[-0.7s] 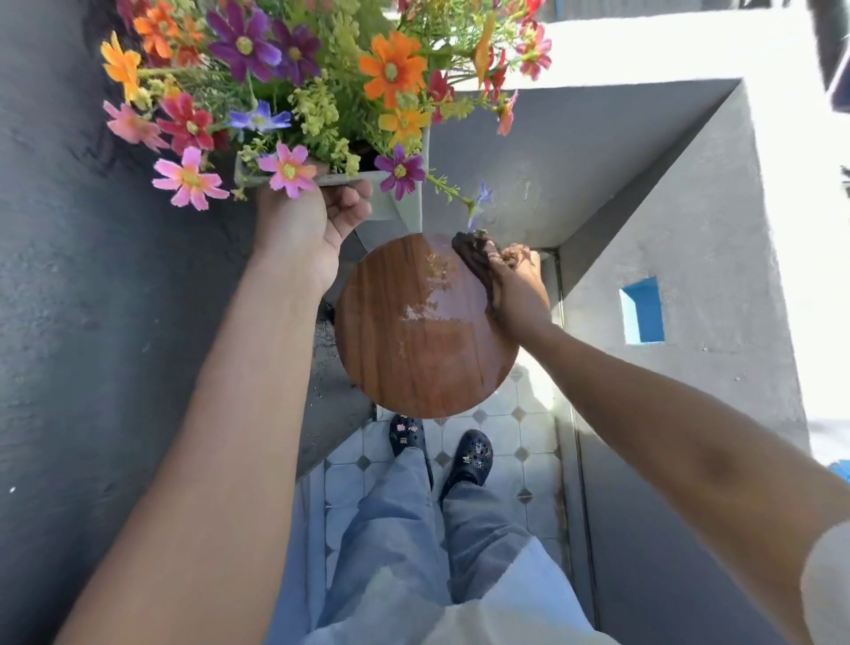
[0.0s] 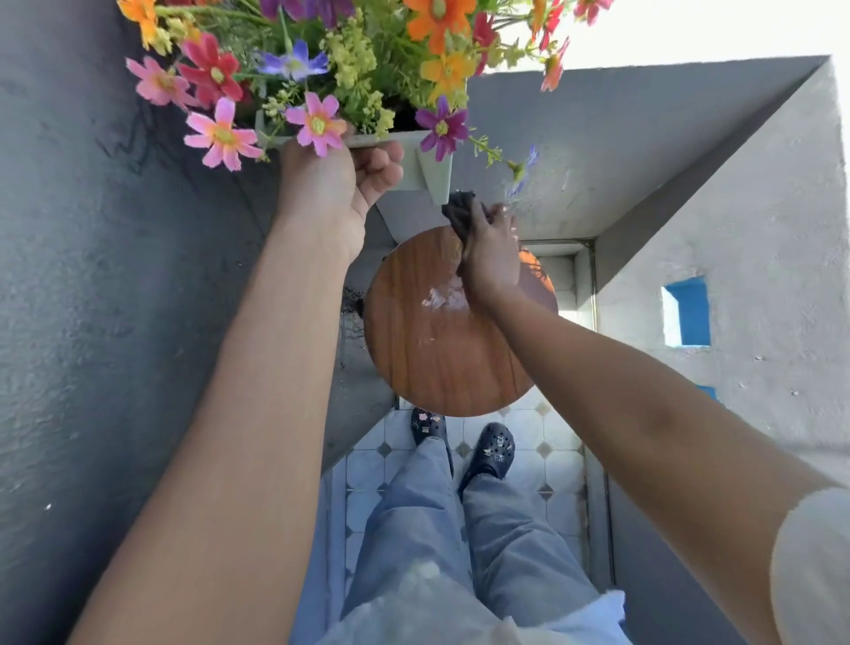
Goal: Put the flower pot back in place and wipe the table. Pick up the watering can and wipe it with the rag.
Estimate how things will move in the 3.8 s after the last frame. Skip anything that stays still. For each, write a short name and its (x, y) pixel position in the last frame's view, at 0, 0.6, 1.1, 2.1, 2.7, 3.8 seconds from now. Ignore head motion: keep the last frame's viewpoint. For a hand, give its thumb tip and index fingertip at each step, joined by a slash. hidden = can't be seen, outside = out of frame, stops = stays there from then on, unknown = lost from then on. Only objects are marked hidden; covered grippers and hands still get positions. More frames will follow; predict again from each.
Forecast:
white pot of colorful flowers: (359, 73) (376, 96) (388, 130) (472, 295) (479, 319) (479, 319)
brown rag: (462, 217) (405, 328) (432, 393) (561, 403) (584, 481) outside
left hand: (343, 147)/(367, 133) (364, 173)/(388, 163) (376, 218)/(395, 214) (457, 392)/(481, 385) (473, 425)/(502, 453) outside
right hand: (473, 249)/(472, 202) (436, 340)/(416, 302) (462, 406)/(441, 378) (574, 410)/(571, 392) (587, 492)/(592, 475) unknown

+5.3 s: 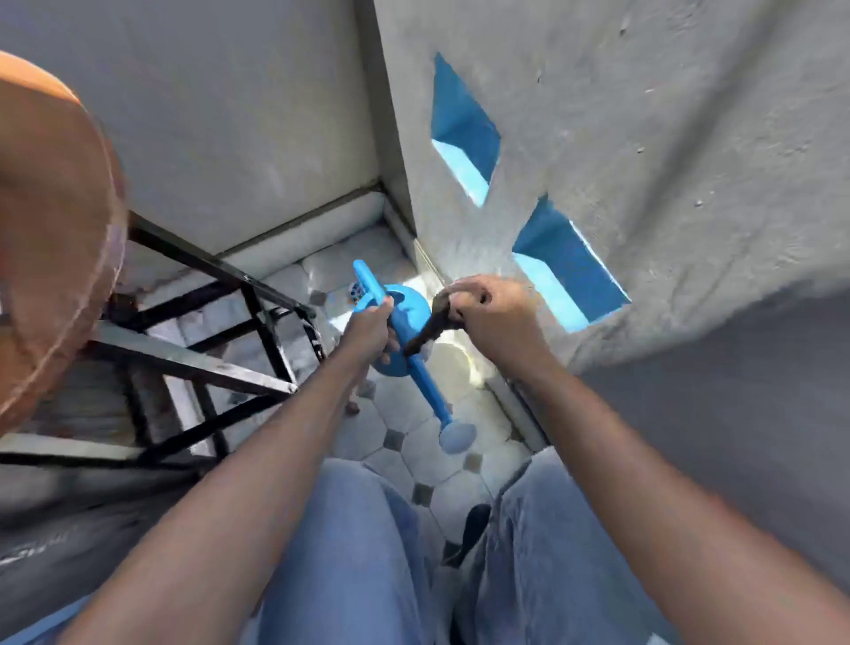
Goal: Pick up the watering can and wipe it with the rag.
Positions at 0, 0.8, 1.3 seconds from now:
brown rag: (437, 321) (414, 301) (392, 311)
blue watering can: (402, 327) (395, 344) (387, 357)
left hand: (388, 298)/(396, 327) (389, 327)/(388, 343) (366, 324)/(371, 317)
right hand: (459, 308)/(437, 312) (417, 275)/(414, 289) (404, 275)/(401, 277)

